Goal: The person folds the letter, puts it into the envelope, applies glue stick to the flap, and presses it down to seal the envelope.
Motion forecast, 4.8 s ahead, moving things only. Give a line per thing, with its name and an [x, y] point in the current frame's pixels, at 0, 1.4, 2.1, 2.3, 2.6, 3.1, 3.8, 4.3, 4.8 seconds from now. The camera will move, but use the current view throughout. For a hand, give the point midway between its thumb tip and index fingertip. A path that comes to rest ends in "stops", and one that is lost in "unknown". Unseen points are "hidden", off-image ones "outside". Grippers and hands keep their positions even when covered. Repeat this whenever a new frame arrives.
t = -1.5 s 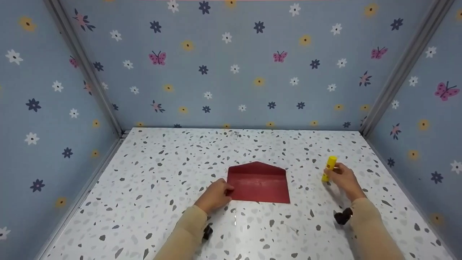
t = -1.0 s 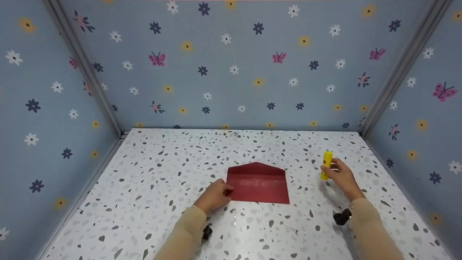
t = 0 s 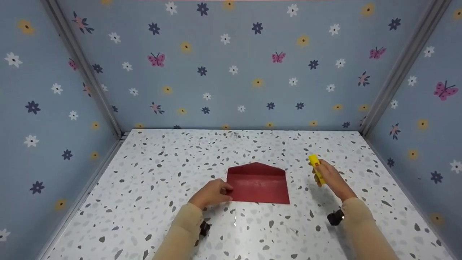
yellow glue stick: [318, 172] [280, 188] [271, 192] [271, 192] [270, 190] [271, 189] [278, 189] [281, 185] [281, 185]
yellow glue stick cap: [313, 159] [272, 183] [262, 188] [262, 188] [261, 187] [260, 186] [239, 179] [213, 178] [204, 183]
left hand: [227, 190] [256, 179] [260, 185] [259, 185] [258, 184] [256, 182] [234, 176] [211, 174] [202, 179]
right hand: [308, 161] [270, 183] [259, 187] [259, 186] [260, 187] [259, 186] [267, 186] [270, 182] [270, 181]

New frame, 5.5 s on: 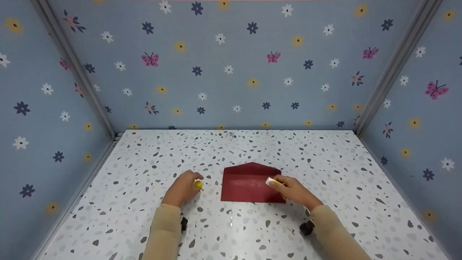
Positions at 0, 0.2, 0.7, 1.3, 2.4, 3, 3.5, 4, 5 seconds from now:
yellow glue stick: [277, 184] [277, 184] [277, 183] [275, 177] [266, 180] [257, 175] [257, 173] [257, 174] [254, 175]
left hand: [197, 179] [199, 178] [212, 175] [239, 179] [257, 177] [248, 168] [248, 166] [248, 164] [245, 166]
right hand: [265, 182] [265, 181] [265, 179] [265, 174] [258, 181] [259, 178] [259, 179] stops

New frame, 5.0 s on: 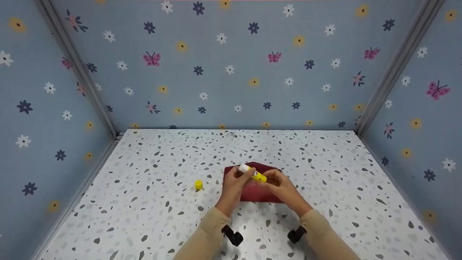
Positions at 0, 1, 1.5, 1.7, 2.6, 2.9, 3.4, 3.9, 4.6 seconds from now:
yellow glue stick: [254, 174] [257, 175] [258, 175] [258, 175] [261, 173] [262, 172] [263, 171] [269, 170] [275, 170]
left hand: [246, 165] [249, 165] [251, 165] [250, 165] [252, 166] [253, 167] [254, 169] [246, 169] [238, 194]
right hand: [256, 177] [257, 179] [258, 179] [257, 179] [255, 170] [257, 170] [258, 166] [264, 161] [270, 161]

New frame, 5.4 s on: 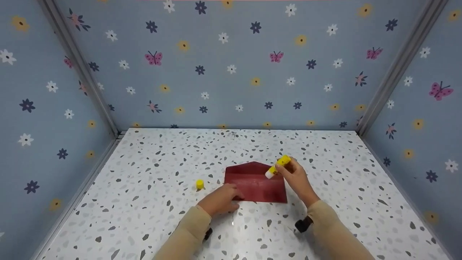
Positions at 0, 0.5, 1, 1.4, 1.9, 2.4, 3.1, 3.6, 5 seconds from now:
yellow glue stick: [278, 167] [285, 169] [283, 173] [280, 174] [273, 174] [271, 174] [280, 174] [271, 174] [255, 174]
right hand: [271, 159] [276, 165] [275, 169] [271, 171] [264, 170] [262, 170] [271, 170] [262, 170] [248, 169]

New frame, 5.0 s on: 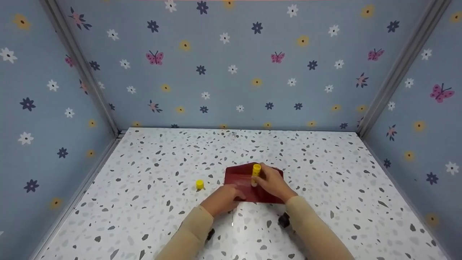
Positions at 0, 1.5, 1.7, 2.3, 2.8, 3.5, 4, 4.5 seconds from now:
yellow glue stick: [256, 175] [246, 174] [241, 174] [230, 173] [232, 173] [244, 174] [255, 175] [265, 175]
right hand: [248, 169] [238, 170] [234, 170] [224, 170] [226, 169] [237, 169] [248, 169] [257, 169]

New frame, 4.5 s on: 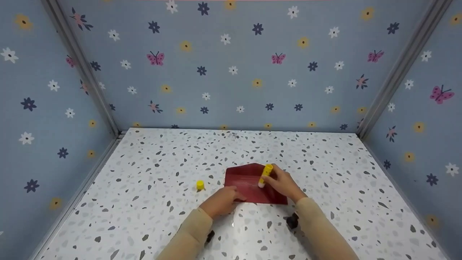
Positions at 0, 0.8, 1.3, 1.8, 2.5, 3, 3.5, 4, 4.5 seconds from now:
yellow glue stick: [265, 176] [270, 175] [278, 174] [285, 174] [281, 175] [274, 175] [269, 176] [273, 168] [275, 168]
right hand: [258, 170] [263, 170] [271, 169] [278, 169] [275, 169] [266, 170] [261, 170] [267, 161] [270, 160]

